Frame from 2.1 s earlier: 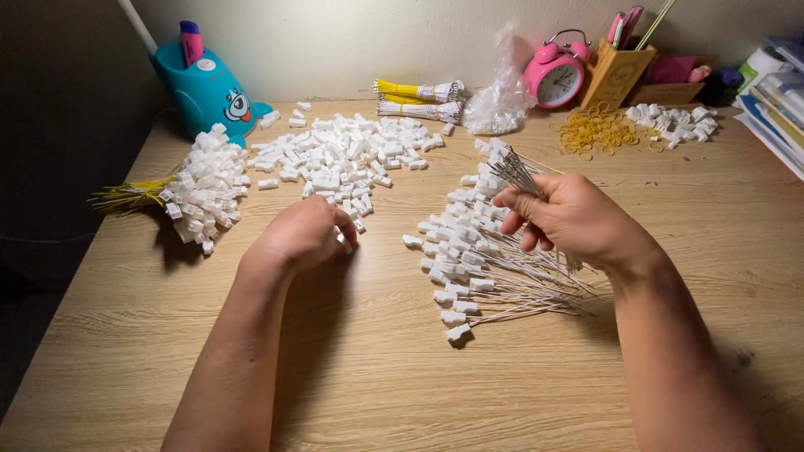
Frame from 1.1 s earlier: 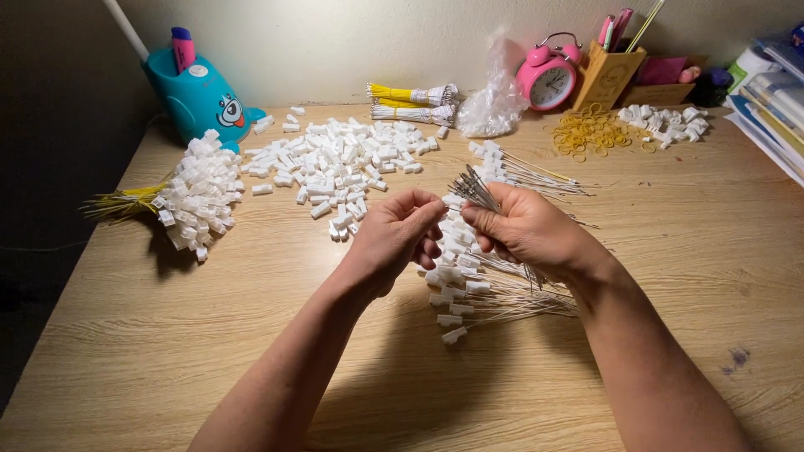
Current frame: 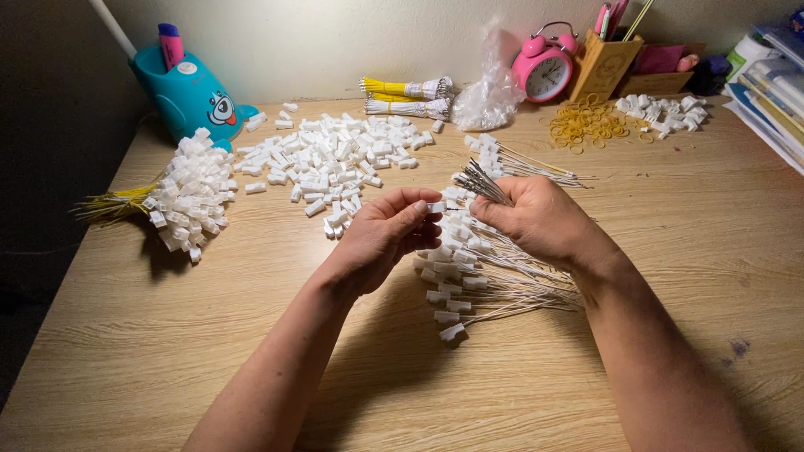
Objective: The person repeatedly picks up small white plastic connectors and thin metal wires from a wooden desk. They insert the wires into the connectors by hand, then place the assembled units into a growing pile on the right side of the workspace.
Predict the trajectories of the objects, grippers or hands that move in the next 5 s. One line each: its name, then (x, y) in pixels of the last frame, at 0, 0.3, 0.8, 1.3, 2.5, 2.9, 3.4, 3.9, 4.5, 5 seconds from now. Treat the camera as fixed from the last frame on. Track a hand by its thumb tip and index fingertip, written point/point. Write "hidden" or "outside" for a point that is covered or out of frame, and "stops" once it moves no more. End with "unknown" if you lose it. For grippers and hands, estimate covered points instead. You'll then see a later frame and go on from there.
bundle of thin metal-tipped wires: (500, 198) (500, 200) (491, 201) (487, 200) (631, 142) (634, 145) (669, 129) (686, 154) (483, 191) (468, 204)
small white plastic connector: hidden hidden hidden hidden hidden hidden (350, 224) (391, 191) hidden hidden
left hand: (424, 204)/(436, 197) (426, 206)/(437, 198) (431, 203)/(438, 196) (433, 202)/(441, 194) (435, 223)/(443, 214) (337, 211)/(337, 202) (346, 220)/(342, 211) (389, 194)/(392, 184) (468, 206)/(474, 194) (455, 209)/(470, 217)
right hand: (474, 212)/(482, 224) (475, 210)/(488, 223) (464, 213)/(471, 222) (461, 206)/(472, 220) (610, 138)/(609, 154) (623, 127)/(608, 139) (656, 109)/(638, 117) (684, 132)/(668, 136) (468, 197)/(473, 205) (442, 226)/(449, 226)

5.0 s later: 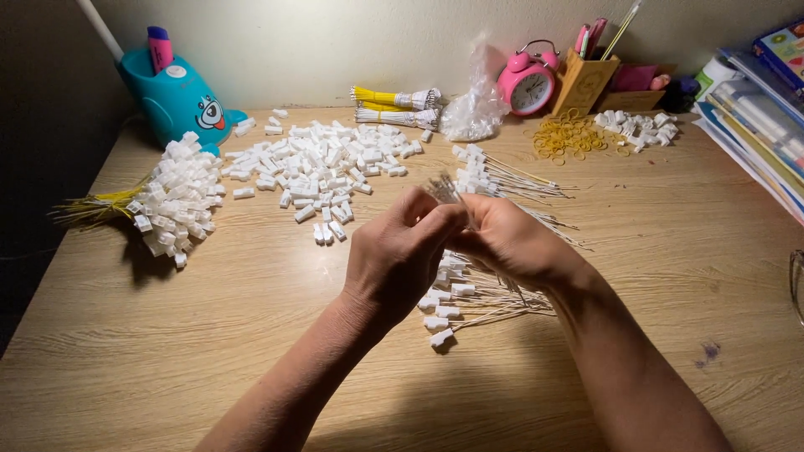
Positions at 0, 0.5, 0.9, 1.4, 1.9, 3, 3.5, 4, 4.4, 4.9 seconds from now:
bundle of thin metal-tipped wires: (460, 211) (481, 208) (476, 205) (478, 206) (485, 209) (485, 208) (484, 209) (477, 210) (471, 214) (496, 202)
small white plastic connector: hidden hidden (438, 204) (434, 209) (421, 213) (424, 219) (432, 221) (433, 220) (436, 222) hidden
left hand: (449, 216)/(463, 223) (426, 205)/(428, 205) (426, 212)/(438, 208) (426, 214)/(435, 206) (413, 214)/(422, 208) (413, 212)/(426, 209) (422, 216)/(431, 211) (425, 215)/(430, 209) (428, 217)/(433, 213) (330, 220)/(328, 207)
right hand: (435, 232)/(441, 232) (445, 216)/(452, 216) (444, 210)/(452, 216) (447, 218)/(453, 222) (467, 228)/(474, 234) (465, 231)/(467, 235) (461, 228)/(464, 234) (456, 226)/(459, 232) (449, 227)/(453, 234) (480, 208)/(483, 220)

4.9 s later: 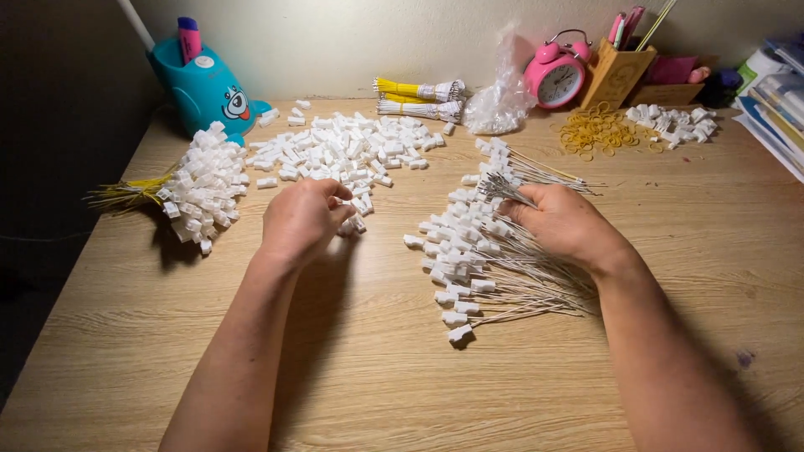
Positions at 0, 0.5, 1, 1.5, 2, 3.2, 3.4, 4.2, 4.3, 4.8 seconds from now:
bundle of thin metal-tipped wires: (519, 197) (546, 180) (509, 198) (510, 197) (514, 194) (520, 193) (519, 192) (513, 198) (511, 200) (503, 201)
small white plastic connector: hidden (352, 223) (448, 196) (461, 198) (447, 198) (442, 194) (442, 193) (457, 202) stops
left hand: (350, 212)/(348, 199) (363, 233)/(362, 226) (446, 202)/(448, 182) (452, 204)/(458, 197) (437, 197)/(457, 186) (434, 196)/(438, 185) (434, 196)/(439, 184) (443, 197)/(451, 190) stops
right hand: (502, 203)/(504, 215) (520, 175)/(530, 200) (479, 196)/(488, 210) (471, 199)/(479, 210) (478, 199)/(481, 205) (491, 204)/(494, 207) (491, 202)/(499, 213) (483, 208)/(493, 221) (479, 210)/(490, 222) (476, 209)/(486, 221)

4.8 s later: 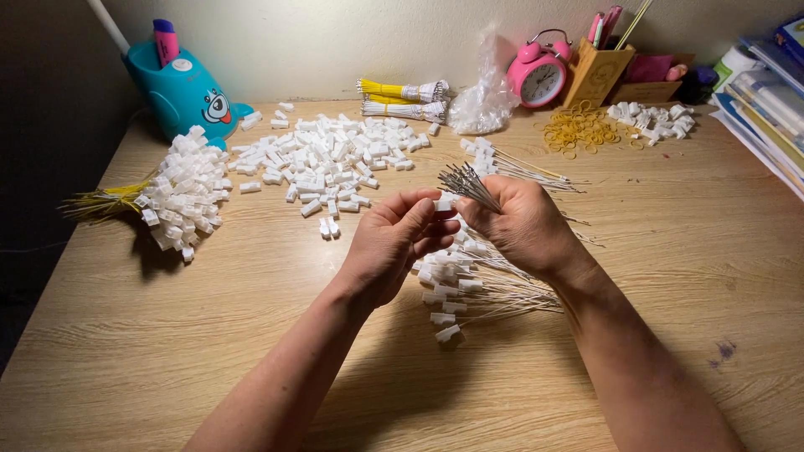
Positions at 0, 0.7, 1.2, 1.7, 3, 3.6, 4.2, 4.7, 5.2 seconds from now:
bundle of thin metal-tipped wires: (487, 201) (499, 199) (530, 186) (502, 195) (562, 165) (489, 198) (485, 193) (488, 190) (498, 192)
small white plastic connector: hidden hidden hidden hidden hidden (438, 195) (432, 198) (431, 201) (421, 201)
left hand: (430, 200)/(438, 193) (351, 223)/(333, 202) (339, 228)/(321, 217) (396, 199)/(396, 180) (468, 224)/(484, 198) (434, 193)/(437, 197) (433, 197)/(435, 206) (431, 197)/(432, 203) (423, 206)/(432, 187)
right hand: (460, 210)/(471, 221) (482, 205)/(482, 225) (492, 178)/(490, 202) (474, 192)/(476, 205) (521, 161)/(530, 181) (460, 194)/(471, 216) (460, 185)/(471, 210) (464, 179)/(470, 204) (465, 193)/(479, 206)

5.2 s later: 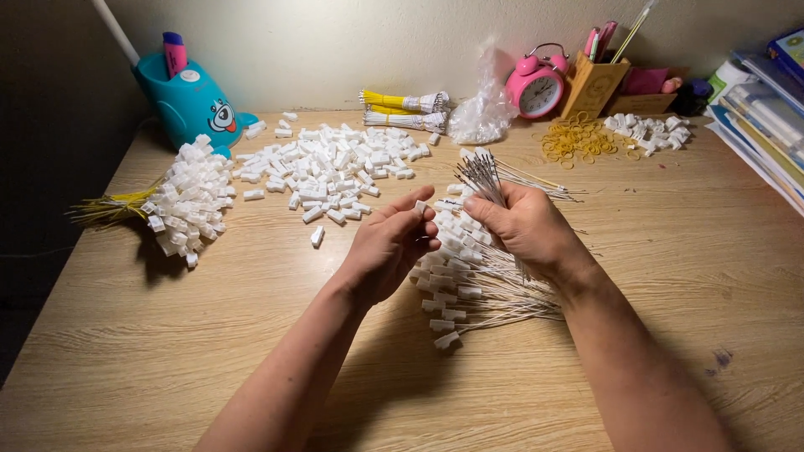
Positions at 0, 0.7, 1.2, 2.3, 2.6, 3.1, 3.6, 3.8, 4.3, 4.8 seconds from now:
bundle of thin metal-tipped wires: (496, 200) (499, 200) (497, 201) (495, 206) (492, 209) (480, 210) (510, 187) (570, 155) (523, 186) (480, 208)
small white plastic connector: (421, 207) (438, 214) (440, 216) (443, 221) (444, 225) (447, 223) (447, 241) hidden hidden hidden
small white plastic connector: (317, 235) (317, 235) (317, 235) (317, 235) (317, 235) (317, 235) (317, 235) (317, 235) (324, 236) (433, 208)
left hand: (423, 213)/(432, 194) (431, 215)/(440, 204) (431, 216)/(434, 195) (433, 221)/(434, 194) (436, 224)/(435, 195) (440, 222)/(436, 197) (444, 249)/(449, 238) (448, 257)/(452, 250) (304, 230)/(305, 235) (434, 206)/(438, 198)
right hand: (464, 200)/(478, 213) (469, 218)/(475, 219) (468, 218)/(474, 220) (474, 225)/(480, 230) (471, 225)/(480, 234) (459, 222)/(468, 235) (495, 194)/(496, 210) (552, 159)/(539, 170) (499, 172)/(507, 197) (455, 203)/(470, 228)

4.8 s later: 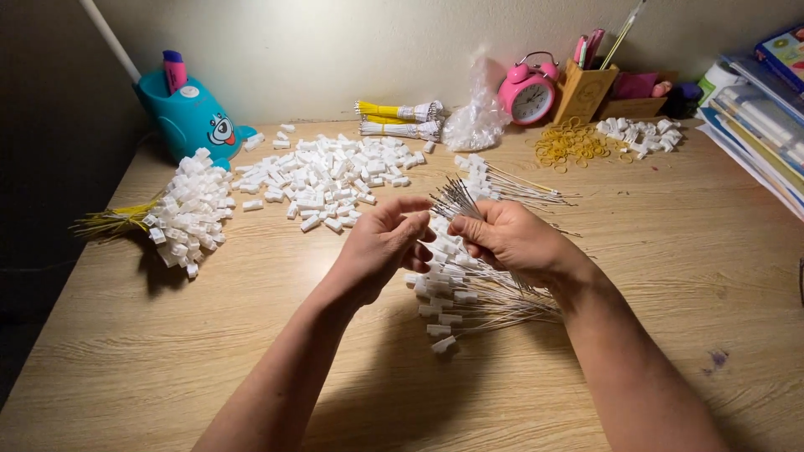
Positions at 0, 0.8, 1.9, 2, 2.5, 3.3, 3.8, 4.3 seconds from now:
bundle of thin metal-tipped wires: (474, 215) (482, 213) (490, 209) (489, 210) (486, 208) (479, 213) (488, 208) (486, 209)
left hand: (429, 214)/(433, 206) (430, 219)/(436, 215) (439, 236)/(429, 200) (438, 235)/(429, 199) (437, 237)/(430, 199) (440, 235)/(430, 200) (432, 230)/(425, 196) (432, 231)/(426, 198)
right hand: (449, 211)/(465, 235) (449, 224)/(455, 223) (465, 228)/(471, 232) stops

